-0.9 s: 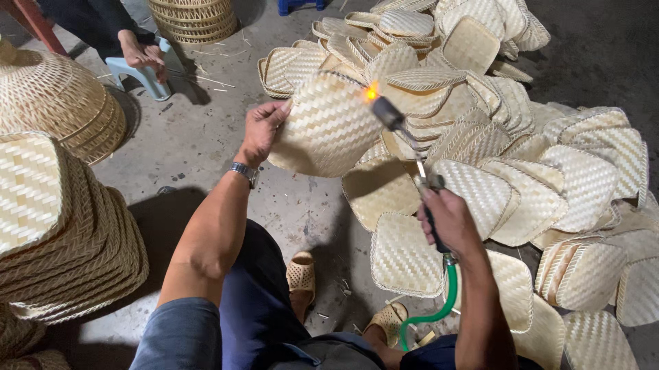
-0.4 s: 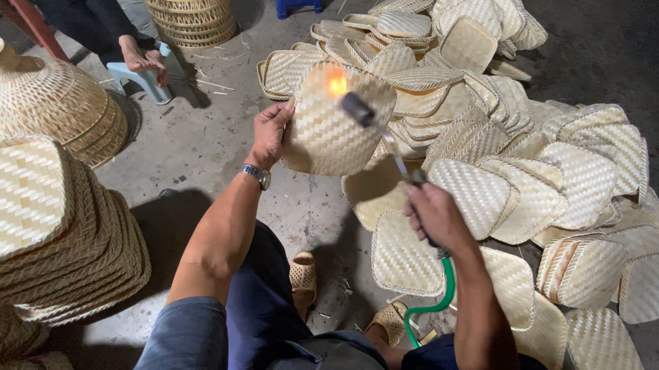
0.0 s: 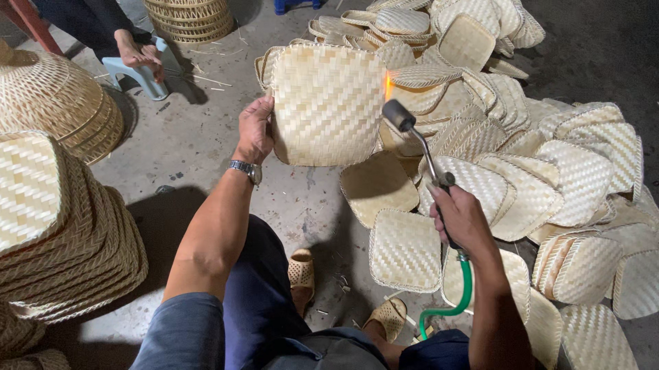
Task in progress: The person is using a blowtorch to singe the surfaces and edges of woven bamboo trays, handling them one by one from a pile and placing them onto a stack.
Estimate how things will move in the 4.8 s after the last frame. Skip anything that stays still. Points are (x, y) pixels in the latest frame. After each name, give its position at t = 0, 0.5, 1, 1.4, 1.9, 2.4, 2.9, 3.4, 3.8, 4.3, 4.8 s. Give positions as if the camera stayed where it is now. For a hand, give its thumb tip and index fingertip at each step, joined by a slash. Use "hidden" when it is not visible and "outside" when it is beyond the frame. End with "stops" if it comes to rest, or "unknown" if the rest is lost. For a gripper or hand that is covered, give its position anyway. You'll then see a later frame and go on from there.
square woven bamboo tray: (326, 105) (333, 99) (296, 77) (303, 77) (325, 102) (338, 100) (342, 101) (341, 117) (344, 116) (347, 122) (321, 91)
blowtorch with green hose: (440, 178) (398, 176) (411, 196) (431, 201) (462, 187) (451, 181) (413, 190) (460, 188) (434, 200) (462, 189) (459, 203)
left hand: (271, 99)/(277, 99) (281, 98)/(286, 97) (248, 99)/(253, 86) (246, 93)/(255, 81) (260, 91)/(268, 94) (277, 92)/(291, 88) (302, 100)/(314, 92) (292, 103)/(305, 99) (299, 104)/(310, 101) (305, 104)/(315, 101) (333, 141)/(339, 136)
right hand: (432, 188)/(432, 208) (395, 188)/(399, 208) (406, 213)/(411, 234) (433, 210)/(436, 233) (462, 196)/(464, 220) (447, 192)/(454, 217) (414, 202)/(422, 221) (455, 195)/(457, 217) (431, 212)/(437, 233) (455, 200)/(457, 224) (460, 210)/(459, 233)

